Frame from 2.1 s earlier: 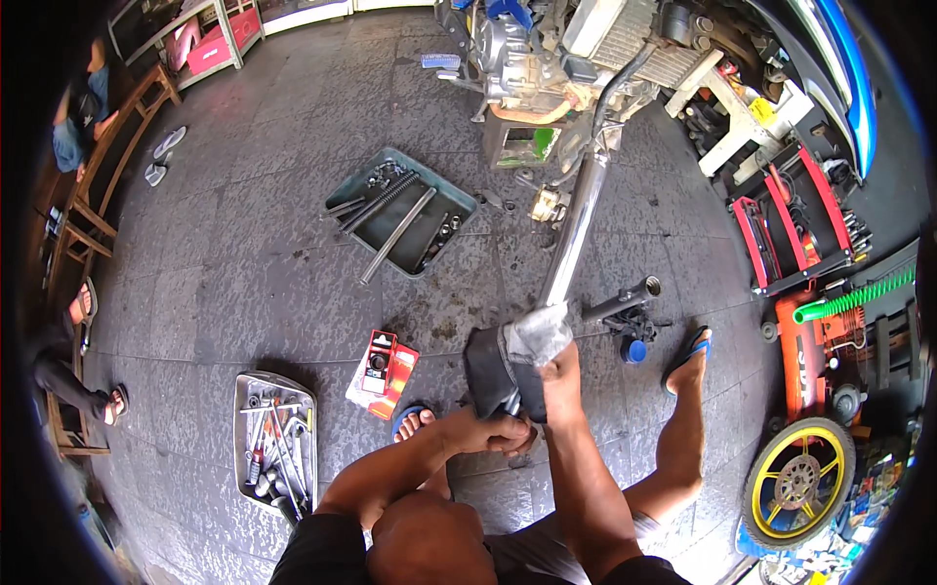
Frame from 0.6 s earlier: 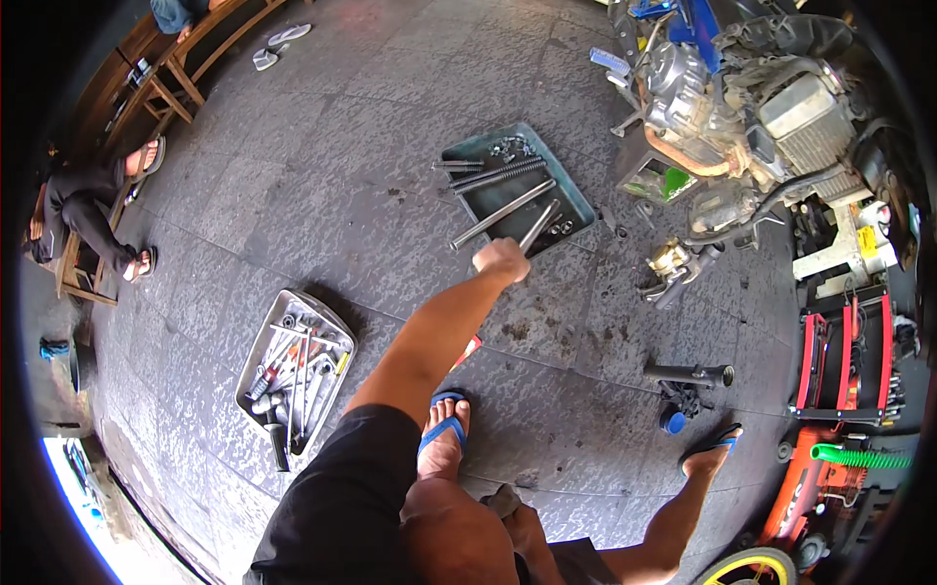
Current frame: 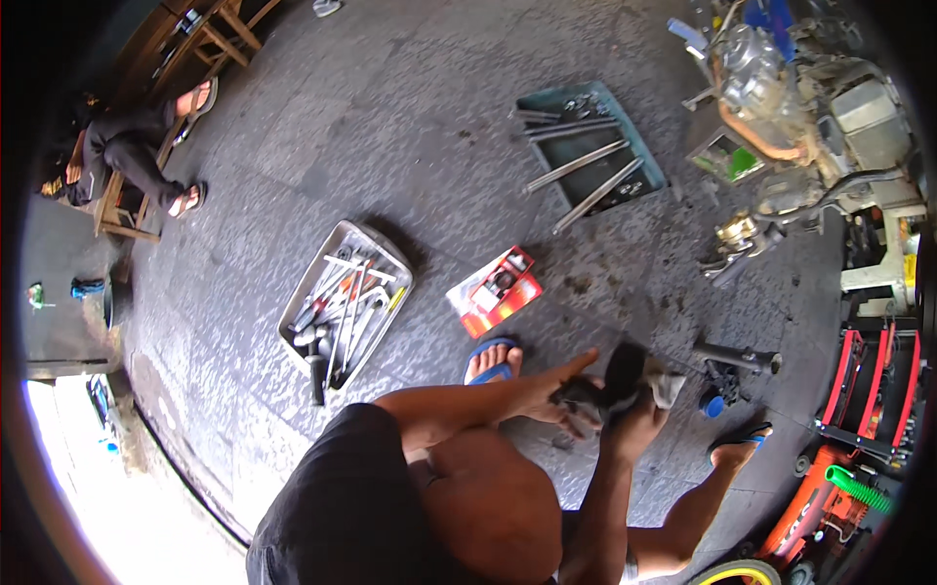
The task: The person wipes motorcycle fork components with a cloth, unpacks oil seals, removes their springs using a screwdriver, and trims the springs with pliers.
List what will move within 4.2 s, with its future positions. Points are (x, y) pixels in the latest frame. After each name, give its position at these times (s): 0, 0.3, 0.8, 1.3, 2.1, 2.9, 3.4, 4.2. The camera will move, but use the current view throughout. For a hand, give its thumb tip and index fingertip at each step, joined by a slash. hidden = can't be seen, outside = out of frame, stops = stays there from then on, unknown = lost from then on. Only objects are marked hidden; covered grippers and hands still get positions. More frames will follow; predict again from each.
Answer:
grey wiping cloth: (618, 383) (564, 370) (371, 325) (338, 335) (351, 349) stops
left hand: (605, 345)/(605, 369) (569, 360)/(567, 359) (379, 329)/(377, 319) (355, 324)/(349, 334) (451, 402)/(444, 402) (475, 300)/(463, 299) (393, 306)/(383, 303) (395, 306)/(386, 302)
right hand: (641, 383)/(634, 366) (545, 408)/(560, 386) (533, 437)/(533, 429) (486, 488)/(493, 475) (597, 446)/(602, 429) (705, 424)/(709, 414) (614, 462)/(621, 453) (613, 463)/(619, 456)

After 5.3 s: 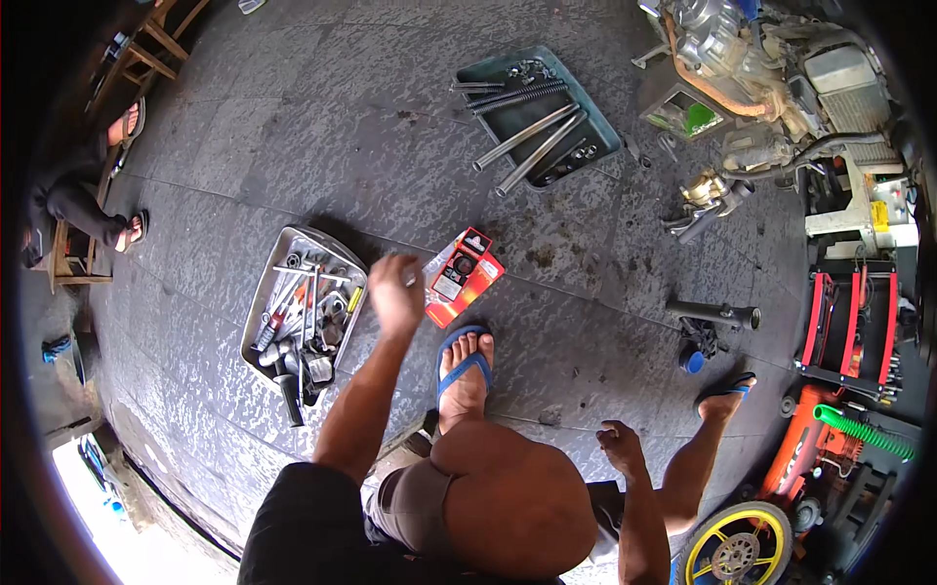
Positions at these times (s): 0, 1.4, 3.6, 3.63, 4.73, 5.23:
yellow-handled screwdriver: (354, 298) (354, 298) (354, 298) (354, 298) (354, 309) (602, 365)
black rubber oil seal: (464, 265) (464, 265) (464, 265) (464, 265) (464, 265) (570, 315)
left hand: (419, 260)/(413, 254) (506, 179)/(496, 201) (306, 305)/(296, 295) (307, 306)/(298, 294) (369, 297)/(360, 291) (472, 272)/(467, 249)
right hand: (600, 431)/(606, 422) (593, 420)/(597, 411) (601, 424)/(604, 413) (600, 425)/(603, 414) (527, 394)/(530, 377) (589, 392)/(584, 391)

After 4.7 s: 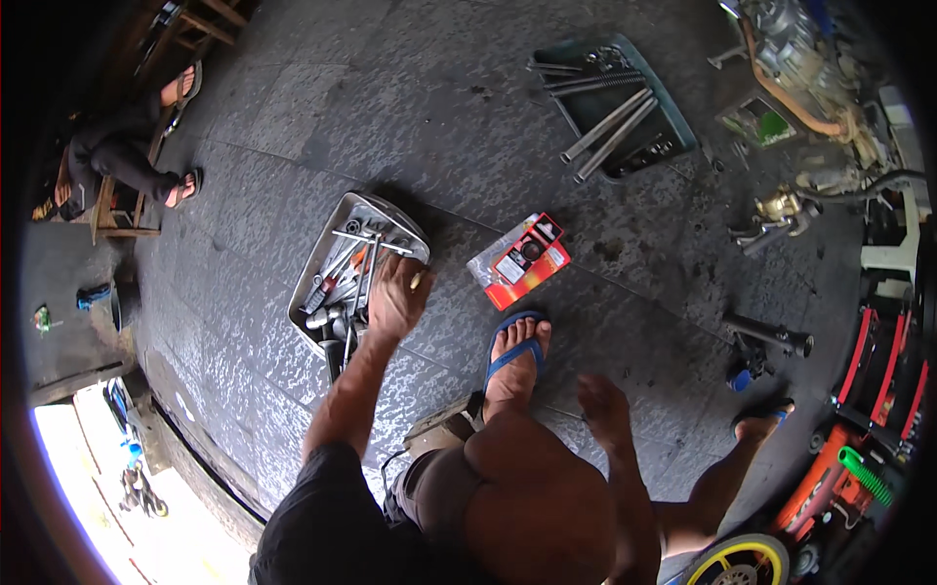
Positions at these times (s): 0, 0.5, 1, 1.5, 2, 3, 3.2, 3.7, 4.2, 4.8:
yellow-handled screwdriver: (416, 281) (656, 367) hidden hidden outside (706, 546) (709, 531) (714, 529) (698, 531) outside
black rubber oil seal: (531, 250) (609, 286) (743, 358) outside (695, 550) (709, 549) (713, 551) (699, 503) (710, 514) (710, 514)
black rubber oil seal: hidden hidden (745, 379) outside (697, 557) (696, 559) (696, 559) (685, 569) (688, 564) (696, 573)
left hand: (431, 270)/(423, 263) (540, 257)/(537, 233) (752, 404)/(762, 374) outside (687, 573)/(721, 556) (722, 560)/(718, 543) (701, 559)/(743, 549) (686, 509)/(724, 500) (680, 568)/(711, 559) (678, 571)/(713, 569)
right hand: (577, 389)/(583, 372) (640, 396)/(634, 393) outside outside outside (676, 577)/(695, 570) (674, 571)/(709, 563) (685, 565)/(697, 565) (675, 576)/(691, 572) outside

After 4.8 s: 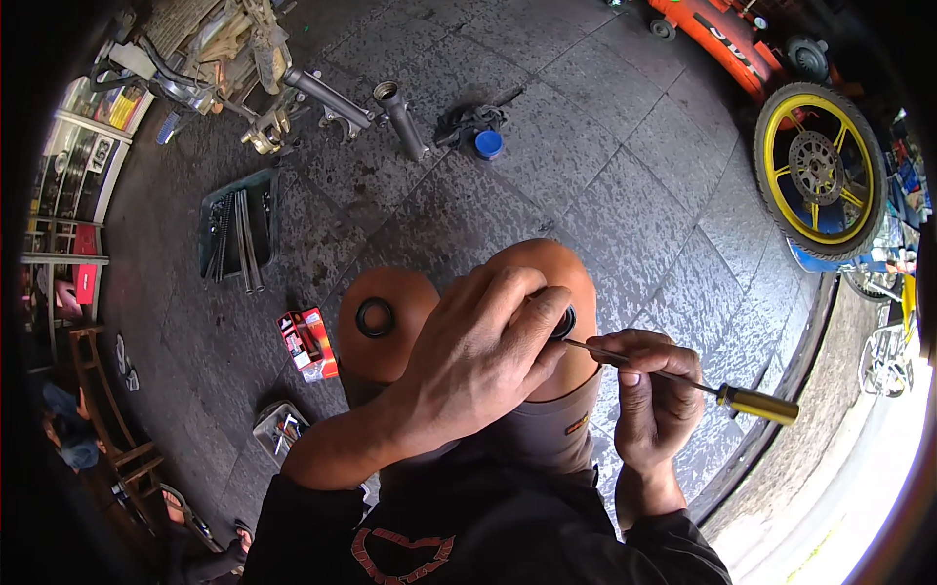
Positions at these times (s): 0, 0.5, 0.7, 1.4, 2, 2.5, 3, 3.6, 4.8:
yellow-handled screwdriver: (756, 404) (756, 413) (719, 440) (724, 373) (723, 385) (733, 378) (737, 353) (671, 399) (559, 443)
thin silver ring spring: hidden hidden hidden hidden (549, 317) (563, 314) (451, 310) (332, 304) hidden
left hand: (554, 343)/(566, 288) (555, 331)/(558, 279) (552, 336)/(560, 287) (553, 334)/(552, 283) (552, 333)/(550, 312) (564, 335)/(553, 312) (573, 336)/(550, 312) (352, 310)/(349, 300) (385, 337)/(377, 322)
right hand: (629, 365)/(634, 353) (612, 346)/(621, 343) (602, 347)/(603, 335) (625, 345)/(633, 338) (620, 349)/(632, 339) (629, 341)/(642, 329) (635, 338)/(641, 324) (490, 367)/(495, 353) (435, 359)/(435, 358)

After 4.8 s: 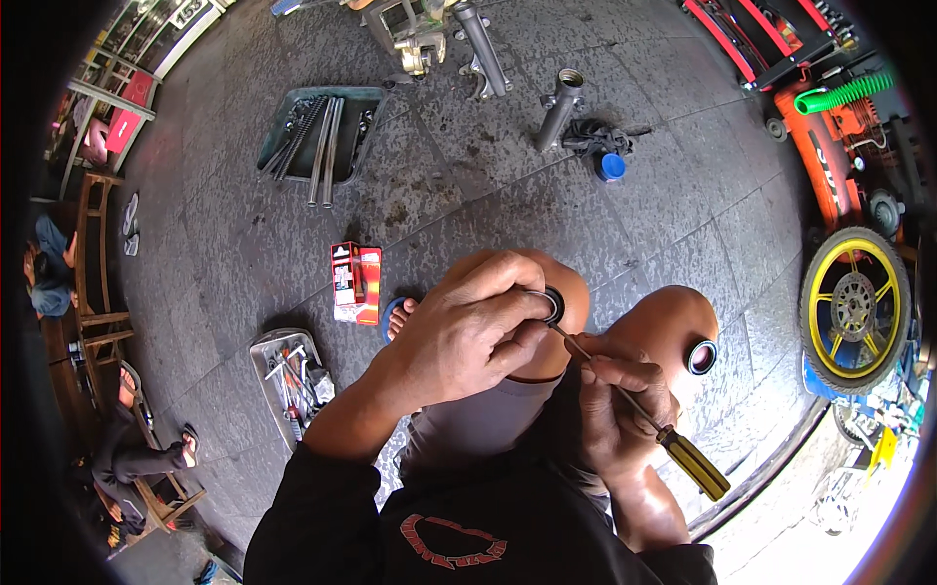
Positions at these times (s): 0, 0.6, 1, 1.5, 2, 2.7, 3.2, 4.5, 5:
yellow-handled screwdriver: (693, 462) (679, 442) (746, 392) (555, 229) (770, 327) (767, 316) (644, 376) hidden hidden
black rubber oil seal: (546, 306) (546, 305) (526, 309) (560, 328) (714, 376) hidden hidden hidden hidden
thin silver ring spring: hidden hidden (499, 274) (510, 276) (530, 309) (521, 307) (642, 307) (597, 306) (563, 368)
thin silver ring spring: hidden (537, 303) (520, 281) (532, 284) (558, 321) (577, 327) (681, 327) (688, 344) (672, 368)
left hand: (537, 323)/(543, 307) (533, 319)/(534, 302) (516, 282)/(523, 284) (516, 287)/(530, 282) (544, 328)/(564, 318) (533, 328)/(584, 322) (653, 331)/(689, 331) (670, 339)/(695, 320) (664, 348)/(678, 334)
right hand: (592, 363)/(599, 364) (584, 365)/(602, 363) (622, 348)/(611, 331) (530, 332)/(564, 276) (693, 389)/(728, 358) (729, 388)/(699, 352) (632, 387)/(627, 391) (685, 358)/(700, 350) (694, 355)/(681, 360)

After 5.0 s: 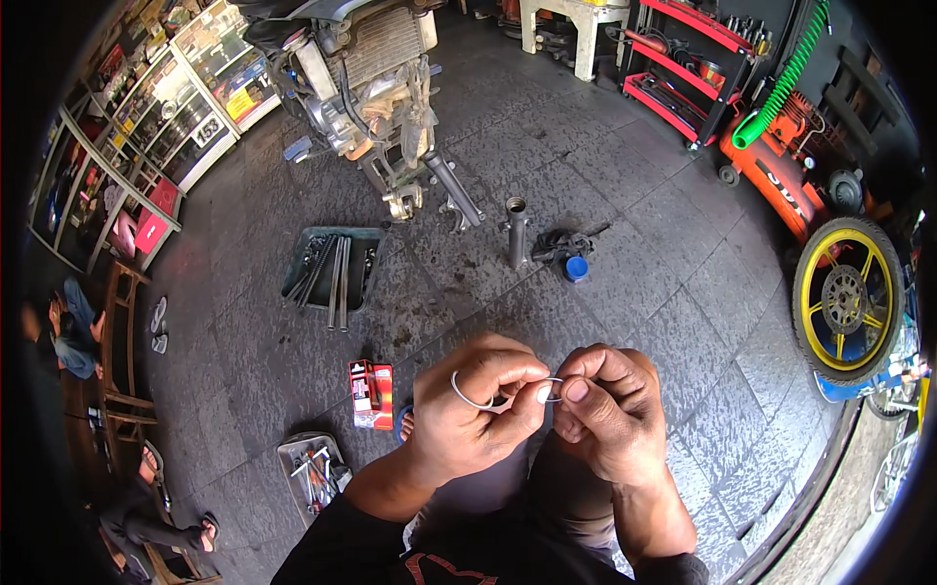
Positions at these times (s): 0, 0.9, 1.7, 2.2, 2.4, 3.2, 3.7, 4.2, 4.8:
thin silver ring spring: (471, 392) (476, 389) (485, 383) (463, 416) (465, 429) (450, 386) (462, 383) (465, 390) (488, 393)
thin silver ring spring: (553, 389) (531, 400) (535, 399) (540, 401) (534, 406) (534, 408) (515, 386) (542, 410) (549, 417)
left hand: (547, 378)/(541, 363) (532, 388)/(516, 392) (526, 386)/(523, 401) (523, 406)/(525, 393) (517, 405)/(518, 396) (506, 389)/(508, 386) (464, 389)/(535, 352) (443, 394)/(527, 424) (468, 404)/(513, 428)
right hand: (571, 378)/(564, 384) (529, 413)/(542, 404) (528, 399)/(547, 405) (540, 403)/(559, 398) (534, 408)/(552, 404) (540, 411)/(555, 401) (512, 413)/(528, 392) (488, 416)/(491, 380) (491, 423)/(498, 375)

